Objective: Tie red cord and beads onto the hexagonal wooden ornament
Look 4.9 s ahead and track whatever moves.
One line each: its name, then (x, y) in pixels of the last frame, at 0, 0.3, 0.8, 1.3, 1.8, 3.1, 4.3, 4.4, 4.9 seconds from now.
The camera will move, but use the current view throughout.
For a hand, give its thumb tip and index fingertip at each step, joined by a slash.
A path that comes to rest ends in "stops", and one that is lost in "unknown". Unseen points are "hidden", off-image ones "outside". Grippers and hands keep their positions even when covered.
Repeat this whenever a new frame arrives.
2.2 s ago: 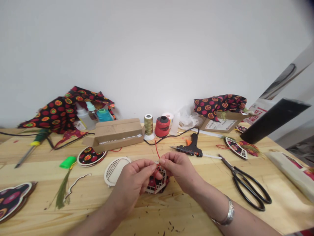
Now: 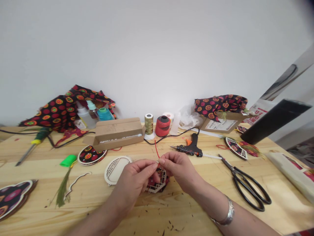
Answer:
left hand: (158, 163)/(162, 170) (155, 160)/(159, 160) (159, 165)/(163, 163) (159, 165)/(162, 164) (159, 164)/(163, 167) (155, 161)/(157, 163) (162, 169)/(163, 178) (161, 169)/(161, 178) (161, 168)/(160, 177)

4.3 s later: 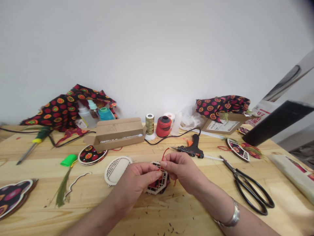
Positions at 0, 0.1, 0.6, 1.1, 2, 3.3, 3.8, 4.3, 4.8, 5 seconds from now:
red cord: (164, 155) (164, 155) (164, 156) (164, 158) (165, 158) (160, 161) (159, 164) (162, 158) (154, 155) (153, 155)
left hand: (163, 171)/(164, 179) (162, 170)/(162, 179) (161, 169)/(160, 178) (160, 166)/(162, 175) (161, 176)/(166, 177) (161, 168)/(163, 167) (160, 169)/(161, 170) (160, 168)/(161, 172) (155, 162)/(156, 164) (155, 161)/(156, 166)
right hand: (160, 163)/(165, 168) (160, 163)/(165, 168) (160, 161)/(164, 166) (164, 160)/(164, 163) (164, 158)/(165, 163) (160, 164)/(162, 168) (159, 165)/(162, 169) (158, 162)/(162, 168) (163, 160)/(166, 169) (160, 171)/(159, 176)

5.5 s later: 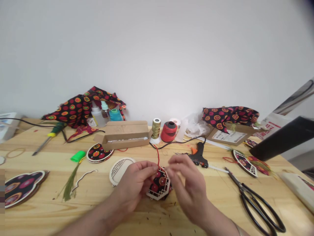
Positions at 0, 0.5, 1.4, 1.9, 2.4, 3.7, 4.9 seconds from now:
red cord: (158, 159) (167, 162) (169, 161) (169, 160) (166, 158) (169, 157) (169, 158)
left hand: (160, 167)/(158, 174) (166, 172)/(167, 181) (165, 171)/(167, 181) (167, 172)/(169, 179) (164, 169)/(165, 177) (165, 172)/(164, 178) (162, 170)/(161, 157)
right hand: (169, 176)/(165, 174) (162, 167)/(165, 171) (165, 165)/(168, 171) (166, 164)/(169, 170) (165, 164)/(166, 173) (169, 164)/(169, 169) (165, 167)/(170, 171)

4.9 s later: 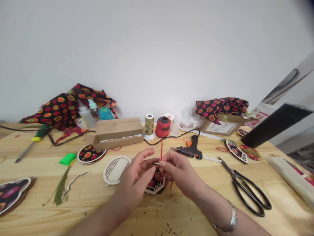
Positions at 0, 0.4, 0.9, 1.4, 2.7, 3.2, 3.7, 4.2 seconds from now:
wooden lattice ornament with patterned fabric: (156, 180) (155, 181) (154, 181) (154, 181) (154, 171) (153, 181) stops
red cord: (161, 153) (160, 154) (159, 155) (159, 155) (153, 153) (157, 153) (161, 158) (163, 158)
left hand: (155, 165)/(154, 152) (159, 168)/(162, 163) (159, 167)/(161, 170) (159, 168)/(159, 173) (152, 160)/(151, 162) (153, 161)/(155, 164) (158, 165)/(160, 168) (159, 165)/(161, 169)
right hand: (158, 162)/(164, 165) (159, 163)/(163, 167) (158, 165)/(162, 169) (157, 164)/(163, 168) (154, 191)/(152, 192) (159, 157)/(156, 159) (157, 162)/(159, 166) (158, 162)/(159, 166)

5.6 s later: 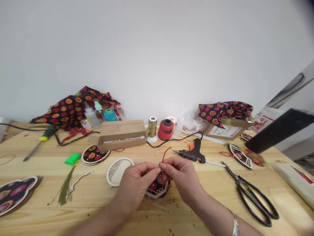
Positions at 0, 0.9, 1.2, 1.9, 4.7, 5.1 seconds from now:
left hand: (161, 168)/(164, 173) (162, 167)/(165, 168) (161, 168)/(163, 173) (165, 172)/(165, 179) (148, 184)/(148, 170) (167, 171)/(167, 159)
right hand: (160, 163)/(161, 168) (160, 165)/(159, 168) (160, 165)/(164, 169) (169, 160)/(169, 166) (165, 165)/(169, 170) (164, 164)/(165, 167)

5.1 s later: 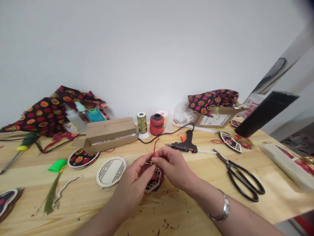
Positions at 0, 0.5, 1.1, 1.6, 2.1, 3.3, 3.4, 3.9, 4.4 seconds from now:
wooden lattice ornament with patterned fabric: (153, 178) (149, 180) (149, 180) (146, 178) (143, 177) (151, 178) stops
red cord: (155, 148) (153, 151) (153, 152) (146, 156) (147, 157) (157, 151) (158, 152) (158, 151) (164, 157)
left hand: (156, 166)/(157, 153) (153, 165)/(156, 166) (153, 165)/(156, 168) (147, 159)/(149, 161) (146, 159)/(146, 161) (153, 164)/(158, 166) (153, 164)/(158, 167) (152, 163)/(157, 160) (154, 164)/(158, 167)
right hand: (153, 159)/(155, 162) (153, 160)/(155, 164) (152, 162)/(156, 165) (155, 158)/(156, 166) (150, 182)/(146, 183) (154, 156)/(159, 163) (155, 155)/(159, 163) (154, 155)/(160, 163) (153, 159)/(156, 162)

